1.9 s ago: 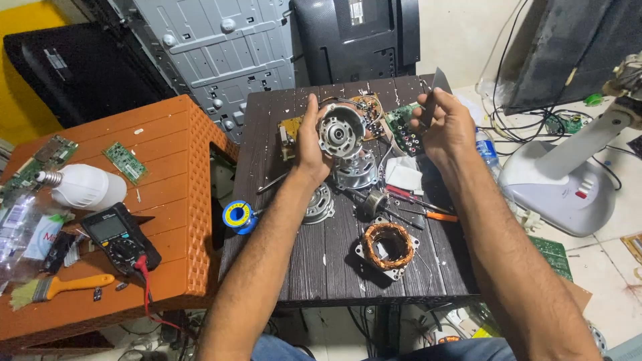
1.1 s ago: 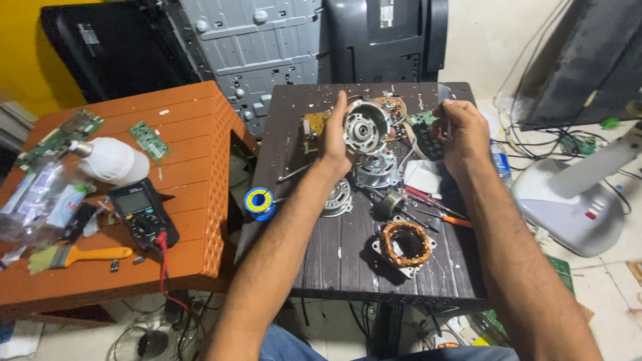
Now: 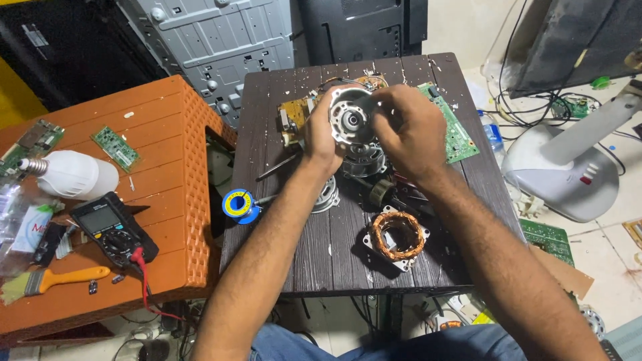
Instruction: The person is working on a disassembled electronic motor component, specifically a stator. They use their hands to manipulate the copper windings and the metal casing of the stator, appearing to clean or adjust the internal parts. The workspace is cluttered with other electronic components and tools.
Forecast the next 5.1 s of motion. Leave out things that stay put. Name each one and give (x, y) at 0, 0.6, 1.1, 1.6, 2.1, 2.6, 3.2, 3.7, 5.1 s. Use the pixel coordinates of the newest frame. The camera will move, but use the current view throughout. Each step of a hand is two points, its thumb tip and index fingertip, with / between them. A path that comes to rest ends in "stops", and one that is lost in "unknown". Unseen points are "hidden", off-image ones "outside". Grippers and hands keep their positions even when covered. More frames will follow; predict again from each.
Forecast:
small dark piece of sandpaper: (369, 106) (354, 116) (352, 119) (353, 119) (354, 116) (348, 118) stops
left hand: (337, 94)/(356, 89) (324, 84)/(371, 89) (314, 84)/(368, 88) (315, 82)/(370, 89) (316, 83)/(370, 92) stops
right hand: (382, 114)/(373, 98) (370, 116)/(360, 110) (359, 121)/(352, 117) (362, 117)/(357, 116) (365, 117)/(358, 112) (360, 121)/(353, 118) stops

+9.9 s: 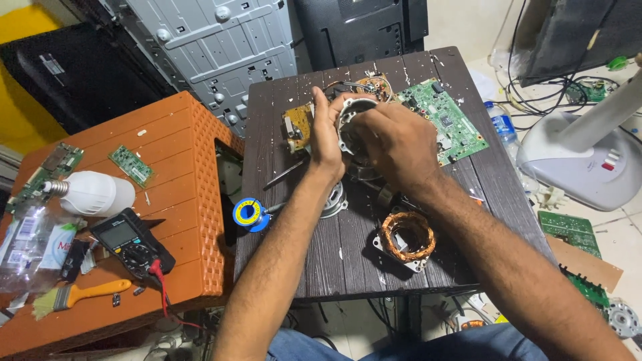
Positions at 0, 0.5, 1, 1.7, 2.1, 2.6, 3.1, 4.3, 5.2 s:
small dark piece of sandpaper: (350, 128) (354, 122) (351, 127) (350, 129) (359, 112) (357, 111) (353, 118) (355, 116) (360, 119)
right hand: (363, 122)/(358, 125) (367, 116)/(359, 120) (363, 121)/(359, 125) (363, 123)/(359, 127) (373, 112)/(368, 110) (371, 111)/(362, 108) (370, 115)/(361, 116) (366, 112)/(362, 116) (371, 119)/(363, 115)

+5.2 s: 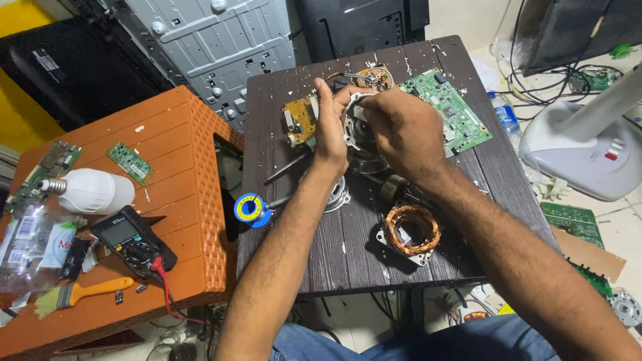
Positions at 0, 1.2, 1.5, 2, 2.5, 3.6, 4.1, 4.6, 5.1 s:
round silver motor end housing: (360, 123) (361, 123) (360, 124) (360, 124) (360, 124) (359, 124) (364, 120) (366, 108) (383, 115)
small dark piece of sandpaper: (361, 110) (362, 110) (359, 113) (361, 111) (359, 112) (358, 120) (374, 97) (392, 84) (411, 71)
left hand: (311, 82)/(374, 92) (313, 86)/(374, 97) (314, 85)/(374, 96) (312, 85)/(374, 95) (313, 85)/(376, 95) (310, 83)/(376, 92) (311, 83)/(369, 88) (328, 79)/(354, 63) (360, 80)/(399, 84)
right hand: (373, 111)/(365, 106) (373, 108)/(366, 106) (372, 114)/(364, 110) (373, 109)/(366, 110) (373, 111)/(365, 108) (368, 114)/(364, 117) (385, 93)/(376, 86) (375, 113)/(385, 86) (396, 95)/(403, 53)

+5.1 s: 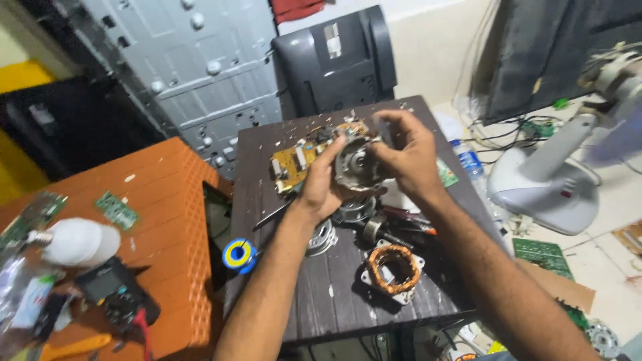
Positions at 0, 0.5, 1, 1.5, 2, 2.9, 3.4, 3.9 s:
round silver motor end housing: (361, 164) (353, 152) (326, 150) (332, 151) (333, 152) (335, 157) stops
small dark piece of sandpaper: (382, 128) (379, 123) (327, 146) (331, 150) (332, 151) (334, 161) stops
left hand: (340, 136)/(373, 139) (327, 133)/(353, 134) (311, 134)/(336, 130) (316, 134)/(346, 136) (317, 132)/(349, 135) (320, 133)/(355, 135) stops
right hand: (371, 148)/(375, 114) (387, 129)/(382, 111) (338, 144)/(334, 143) (341, 145)/(334, 147) (340, 149)/(334, 149) (338, 153)/(338, 158) (338, 156)/(340, 161) (340, 154)/(343, 161)

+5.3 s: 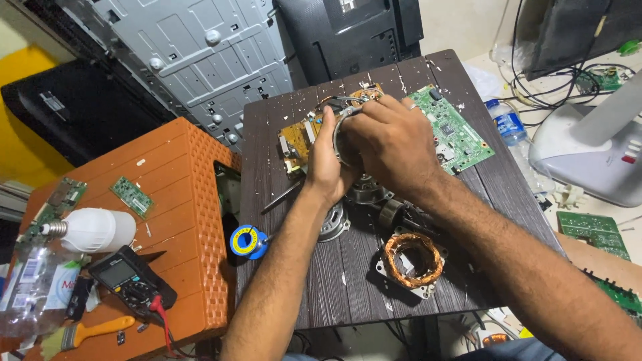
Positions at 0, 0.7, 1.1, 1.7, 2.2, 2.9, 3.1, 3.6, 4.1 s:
small dark piece of sandpaper: (345, 143) (346, 144) (349, 141) (352, 119) (351, 130) (351, 125) (352, 127) (352, 132) (354, 126)
right hand: (350, 123)/(348, 131) (352, 129)/(351, 132) (355, 123)/(354, 128) (365, 117)/(365, 117) (362, 122)/(359, 126) (363, 126)/(354, 124) (358, 131)/(354, 123) (358, 130)/(358, 132) (363, 123)/(360, 126)

